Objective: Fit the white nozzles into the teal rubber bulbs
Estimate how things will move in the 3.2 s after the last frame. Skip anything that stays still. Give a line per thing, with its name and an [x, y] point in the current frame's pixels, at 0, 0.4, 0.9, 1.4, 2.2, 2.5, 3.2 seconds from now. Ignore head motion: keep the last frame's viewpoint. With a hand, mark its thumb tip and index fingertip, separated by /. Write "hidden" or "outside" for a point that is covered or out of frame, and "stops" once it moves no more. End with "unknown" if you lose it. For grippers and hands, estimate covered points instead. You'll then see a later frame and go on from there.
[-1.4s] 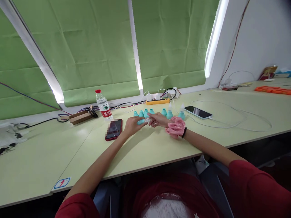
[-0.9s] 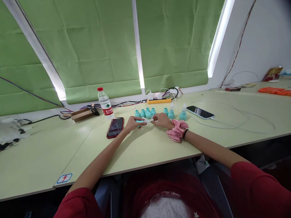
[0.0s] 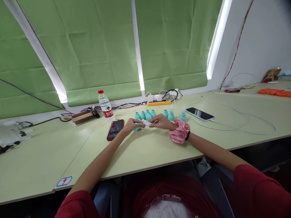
teal rubber bulb: [138, 127] [139, 125] [141, 126] [133, 113] [132, 121] [132, 121] [131, 118]
white nozzle: [146, 123] [148, 123] [149, 122] [136, 112] [129, 113] stops
left hand: [145, 127]/[145, 124] [147, 126]/[147, 122] [149, 123]/[149, 122] [138, 111]/[137, 111] [131, 117]/[130, 113] [131, 118]/[127, 112] [141, 130]/[143, 127]
right hand: [150, 127]/[148, 124] [152, 126]/[149, 123] [152, 121]/[151, 122] [149, 120]/[148, 115] [139, 130]/[137, 122] [141, 130]/[140, 128] [156, 123]/[153, 118]

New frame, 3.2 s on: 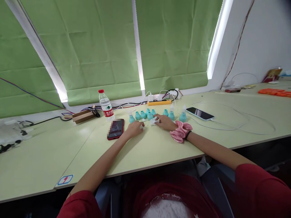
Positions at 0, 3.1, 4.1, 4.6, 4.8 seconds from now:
white nozzle: [153, 122] hidden [147, 130] stops
right hand: [156, 123]/[153, 118] [154, 125]/[152, 125] [149, 131]/[146, 128] stops

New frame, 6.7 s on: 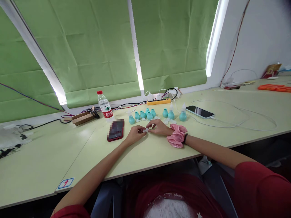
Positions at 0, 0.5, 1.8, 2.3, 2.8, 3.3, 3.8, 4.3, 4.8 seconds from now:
teal rubber bulb: [150, 116] [150, 116] [150, 116] [150, 116] [150, 116] [150, 113] [150, 125] [150, 128] [152, 129]
white nozzle: [146, 130] [146, 130] [145, 130] [144, 130] [143, 129] [140, 124] [141, 124] [143, 127] [145, 128]
left hand: [146, 132]/[147, 130] [146, 132]/[147, 130] [147, 133]/[147, 128] [148, 133]/[146, 128] [147, 130]/[145, 129] [144, 127]/[142, 123] [142, 126]/[142, 123] [145, 128]/[145, 126] [147, 130]/[148, 128]
right hand: [149, 130]/[146, 129] [148, 131]/[147, 131] [147, 131]/[146, 129] [147, 131]/[145, 129] [149, 129]/[146, 121] [148, 114]/[149, 112] [148, 127]/[149, 127] [149, 129]/[150, 130] [148, 136]/[150, 135]

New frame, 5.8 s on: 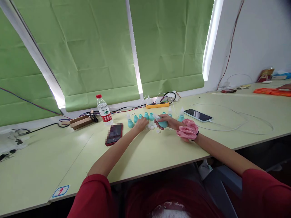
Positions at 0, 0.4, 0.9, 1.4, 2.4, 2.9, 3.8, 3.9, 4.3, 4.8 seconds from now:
teal rubber bulb: [162, 124] [156, 127] [152, 134] [153, 133] [151, 129] [132, 127] stops
white nozzle: [156, 117] [149, 127] [146, 131] [145, 132] [143, 120] [129, 119] stops
left hand: [144, 124]/[147, 125] [144, 125]/[143, 125] [140, 130]/[141, 130] [142, 132]/[143, 131] [142, 120]/[144, 119] [131, 120]/[130, 115] [147, 131]/[149, 123] [145, 131]/[147, 124] [146, 132]/[149, 123] [146, 132]/[148, 127]
right hand: [157, 119]/[155, 122] [153, 130]/[152, 129] [148, 135]/[150, 134] [148, 138]/[153, 139] [150, 129]/[146, 127] [147, 125]/[145, 122] [149, 130]/[147, 125] [149, 130]/[145, 125] [150, 132]/[148, 125] [151, 132]/[147, 124]

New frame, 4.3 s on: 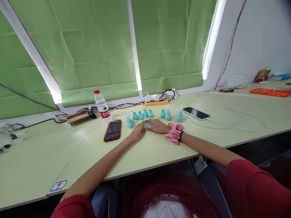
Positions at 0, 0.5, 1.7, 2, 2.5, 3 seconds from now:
left hand: [145, 129]/[147, 120] [144, 128]/[146, 124] [143, 129]/[147, 126] [143, 129]/[146, 126] [143, 129]/[143, 129] [144, 128]/[144, 128]
right hand: [148, 128]/[146, 122] [149, 129]/[146, 121] [149, 128]/[146, 124] [149, 123]/[147, 116] [149, 124]/[151, 125] [150, 128]/[147, 125]

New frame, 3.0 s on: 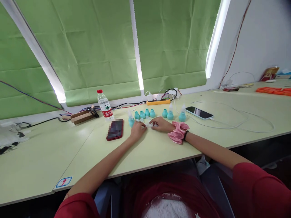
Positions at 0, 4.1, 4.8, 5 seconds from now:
right hand: [153, 127]/[150, 124] [147, 124]/[149, 126] [148, 127]/[147, 124] [149, 129]/[147, 125]

